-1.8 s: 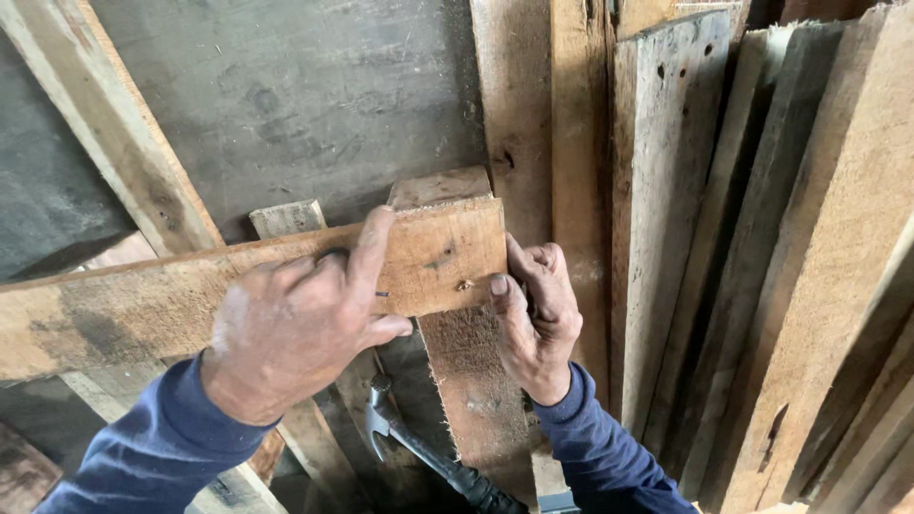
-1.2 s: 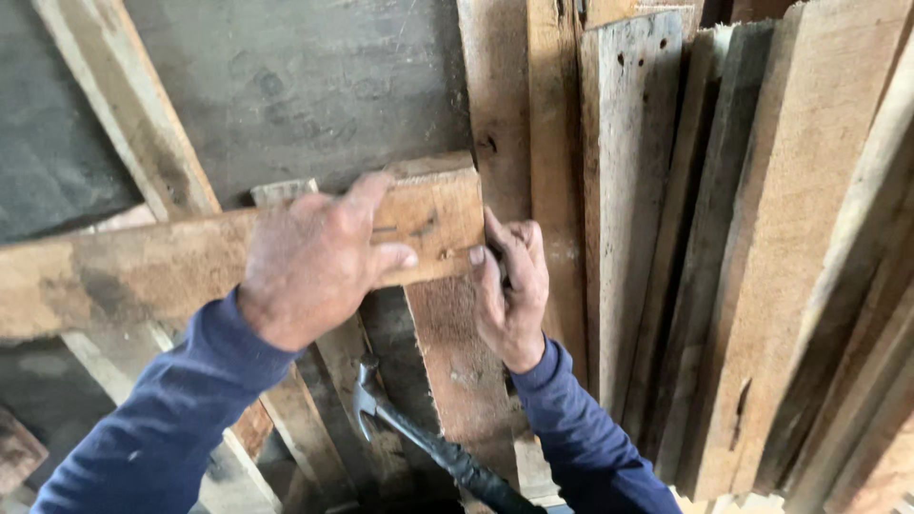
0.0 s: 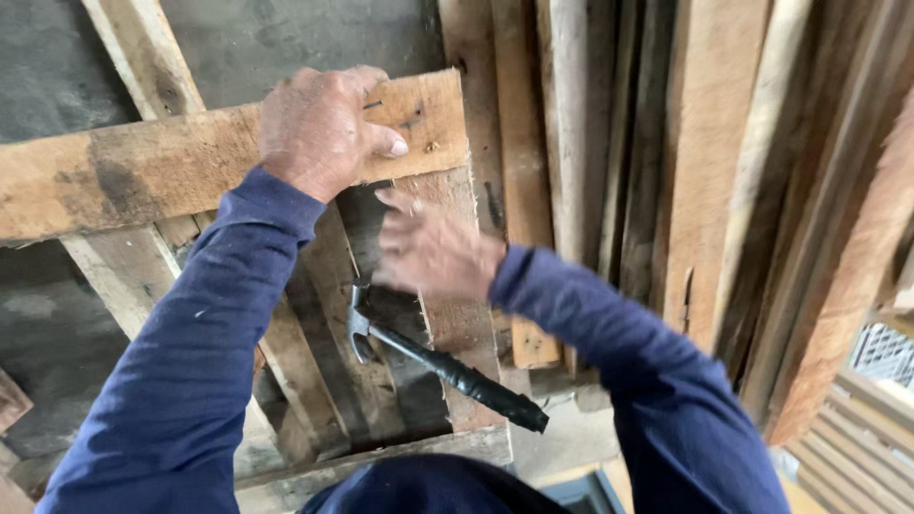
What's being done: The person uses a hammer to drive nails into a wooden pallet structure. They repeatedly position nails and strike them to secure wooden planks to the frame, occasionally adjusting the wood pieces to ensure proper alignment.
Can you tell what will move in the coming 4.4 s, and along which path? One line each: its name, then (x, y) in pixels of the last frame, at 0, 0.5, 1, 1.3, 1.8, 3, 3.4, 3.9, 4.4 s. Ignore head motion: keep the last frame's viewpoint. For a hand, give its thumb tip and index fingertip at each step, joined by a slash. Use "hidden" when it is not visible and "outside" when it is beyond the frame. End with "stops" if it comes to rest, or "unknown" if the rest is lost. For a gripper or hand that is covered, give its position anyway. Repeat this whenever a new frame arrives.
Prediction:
claw hammer with black grip: (428, 358) (410, 335) (537, 273) (537, 227) (506, 207) (500, 169) (507, 185) (482, 236) (184, 342)
long orange-brown plank with dark stains: (193, 161) (148, 153) stops
bunch of dark nails: hidden (348, 168) (362, 108) hidden hidden (267, 35) (271, 58) (251, 103) (38, 356)
single steel nail: (373, 104) (334, 119) (401, 88) (429, 71) (437, 94) hidden hidden hidden hidden
left hand: (404, 146)/(382, 82) (343, 121)/(348, 138) (409, 98)/(412, 99) (436, 84)/(430, 75) (442, 101)/(428, 98) (273, 15)/(285, 9) (266, 28)/(278, 19) (210, 81)/(236, 84) outside
right hand: (378, 287)/(403, 270) (466, 393)/(463, 363) (497, 370)/(503, 343) (500, 314)/(504, 300) (495, 286)/(495, 280) (524, 252)/(510, 257) (504, 252)/(499, 252) (461, 312)/(458, 316) (186, 420)/(211, 406)

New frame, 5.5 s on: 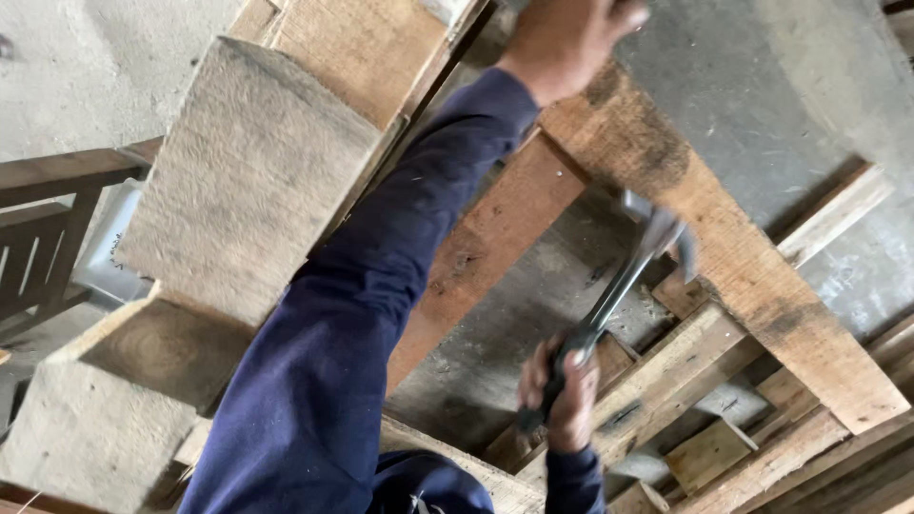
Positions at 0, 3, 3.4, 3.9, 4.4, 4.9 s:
claw hammer with black grip: (607, 303) (718, 225) (586, 347) (567, 322) (559, 318) (555, 316)
left hand: (625, 9)/(627, 2) (614, 4)/(614, 3) (495, 53)/(503, 63) (521, 70)/(533, 53) (503, 74)/(493, 60) (514, 80)/(504, 70)
right hand: (575, 354)/(553, 345) (698, 291)/(682, 278) (549, 394)/(555, 383) (533, 354)/(537, 353) (532, 342)/(538, 343) (548, 340)/(569, 334)

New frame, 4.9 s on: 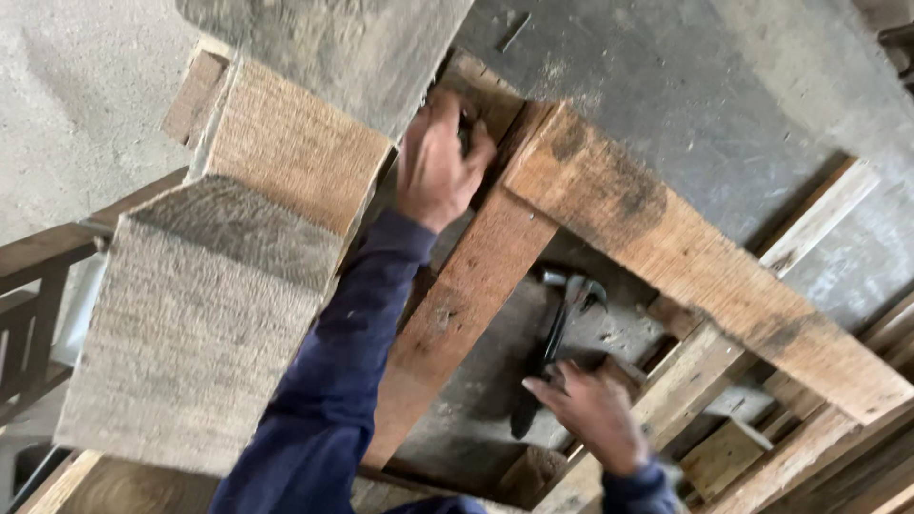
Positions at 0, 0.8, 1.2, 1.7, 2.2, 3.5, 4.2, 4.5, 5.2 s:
claw hammer with black grip: (551, 343) (544, 345) (544, 345) (544, 345) (544, 345) (611, 380) (730, 285) (699, 252) (607, 287)
bunch of dark nails: (466, 131) (459, 148) (454, 159) (511, 324) (577, 328) hidden hidden hidden hidden
single steel nail: (513, 31) hidden hidden (555, 365) (596, 337) (591, 133) (583, 124) (587, 122) (576, 126)
left hand: (474, 126)/(462, 117) (456, 156)/(441, 143) (476, 154)/(476, 161) (492, 262)/(532, 276) (585, 290)/(597, 291) (591, 142)/(582, 130) (579, 135)/(577, 122) (578, 134)/(574, 126) (569, 100)/(559, 110)
right hand: (546, 379)/(567, 368) (526, 24)/(522, 13) (548, 179)/(552, 167) (591, 365)/(594, 353) (610, 355)/(614, 346) (579, 452)/(586, 424) (648, 385)/(641, 345) (644, 353)/(642, 331) (586, 342)/(569, 346)

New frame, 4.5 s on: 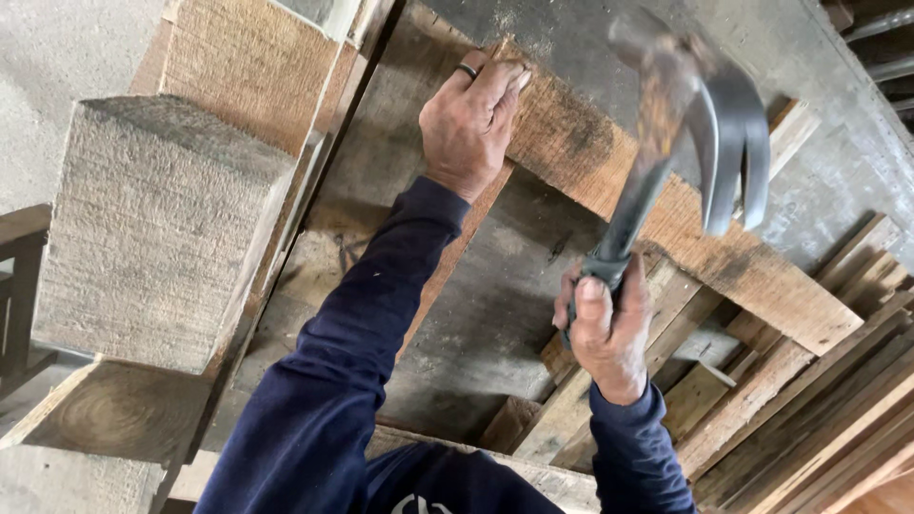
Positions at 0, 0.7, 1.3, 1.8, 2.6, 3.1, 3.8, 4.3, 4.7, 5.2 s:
claw hammer with black grip: (640, 193) (564, 238) (559, 252) (668, 291) (812, 382) (811, 361) (583, 244) (560, 215) (549, 229) (552, 222)
bunch of dark nails: hidden hidden hidden hidden hidden hidden (417, 130) (421, 191) (449, 226) (457, 203)
single steel nail: (527, 69) (517, 73) (508, 77) (508, 77) (508, 77) (508, 77) hidden hidden hidden hidden
left hand: (519, 80)/(515, 73) (513, 53)/(507, 66) (513, 47)/(487, 69) (515, 50)/(501, 69) (510, 50)/(505, 62) (504, 45)/(507, 50) (419, 76)/(437, 76) (412, 147)/(421, 146) (439, 191)/(448, 195) (457, 161)/(477, 165)
right hand: (590, 283)/(590, 266) (542, 284)/(530, 292) (529, 293)/(528, 298) (647, 293)/(601, 256) (734, 356)/(687, 307) (702, 336)/(652, 288) (561, 295)/(547, 295) (549, 282)/(536, 290) (539, 294)/(525, 304) (537, 285)/(529, 289)

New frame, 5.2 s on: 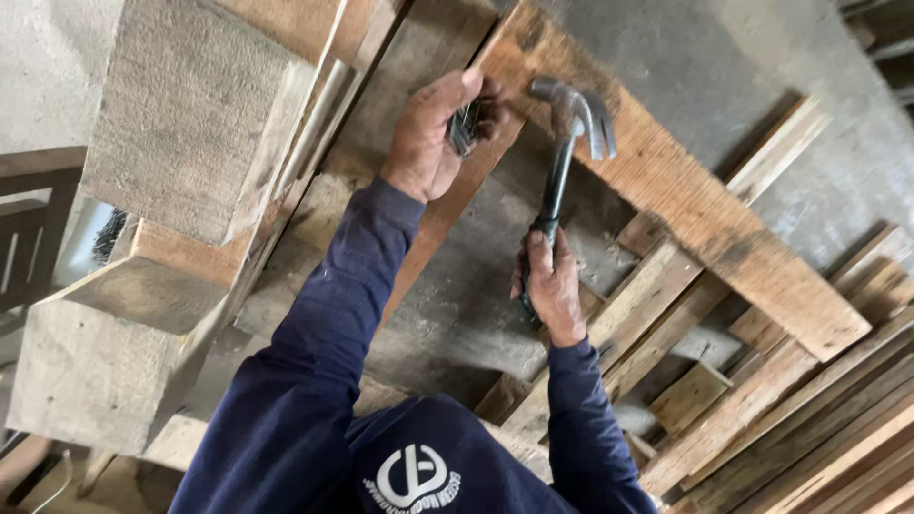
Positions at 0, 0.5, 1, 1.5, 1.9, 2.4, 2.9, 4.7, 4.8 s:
claw hammer with black grip: (556, 183) (564, 205) (553, 176) (624, 178) (566, 171) (564, 179) (614, 210) (740, 296) (848, 397)
bunch of dark nails: (461, 128) hidden hidden hidden hidden hidden hidden (426, 41) (420, 39)
left hand: (464, 83)/(483, 93) (505, 71)/(501, 68) (512, 74)/(508, 68) (415, 43)/(421, 52) (430, 40)/(431, 49) (423, 58)/(412, 50) (466, 51)/(470, 67) (433, 15)/(443, 20) (430, 12)/(441, 16)
right hand: (535, 233)/(527, 241) (530, 247)/(530, 250) (543, 243)/(537, 250) (591, 227)/(571, 231) (562, 222)/(556, 228) (544, 237)/(540, 244) (566, 262)/(556, 262) (770, 345)/(739, 271) (793, 386)/(750, 307)

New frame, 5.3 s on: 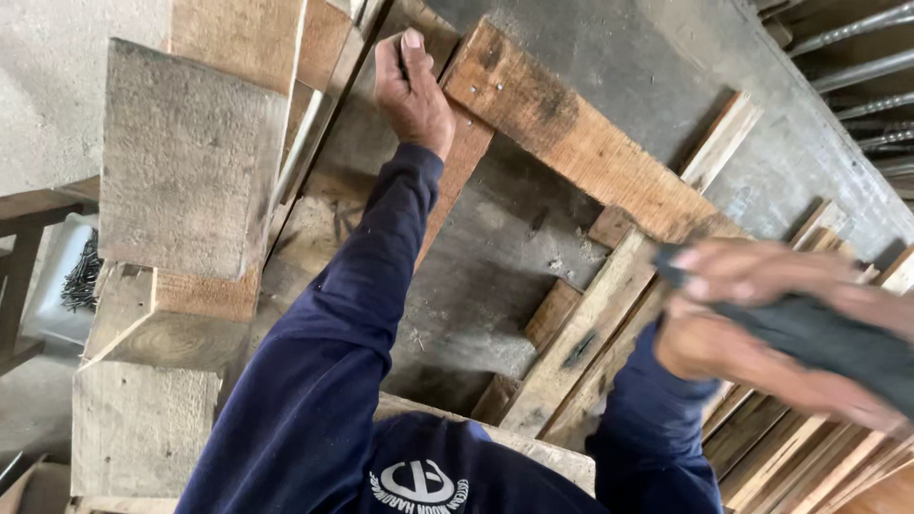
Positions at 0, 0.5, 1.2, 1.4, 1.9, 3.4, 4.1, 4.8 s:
claw hammer with black grip: (814, 340) (538, 178) (476, 311) (476, 311) (476, 311) (476, 311) (461, 283) (592, 291)
bunch of dark nails: (401, 60) hidden hidden hidden hidden hidden (480, 290) (544, 429)
wooden pallet with thick blocks: (207, 200) (207, 200) (207, 200) (202, 201) (191, 209) (281, 14) (242, 159) (242, 159)
left hand: (409, 39)/(421, 45) (408, 41)/(419, 53) (138, 348)/(87, 282) (125, 345)/(93, 266) (128, 289)/(64, 253) outside (494, 264)/(511, 249) (545, 401)/(559, 401)
right hand: (776, 339)/(717, 277) (524, 223)/(521, 232) (213, 292)/(151, 141) (214, 321)/(106, 143) (207, 336)/(119, 168) (570, 2)/outside (474, 314)/(497, 307) (594, 335)/(601, 313)

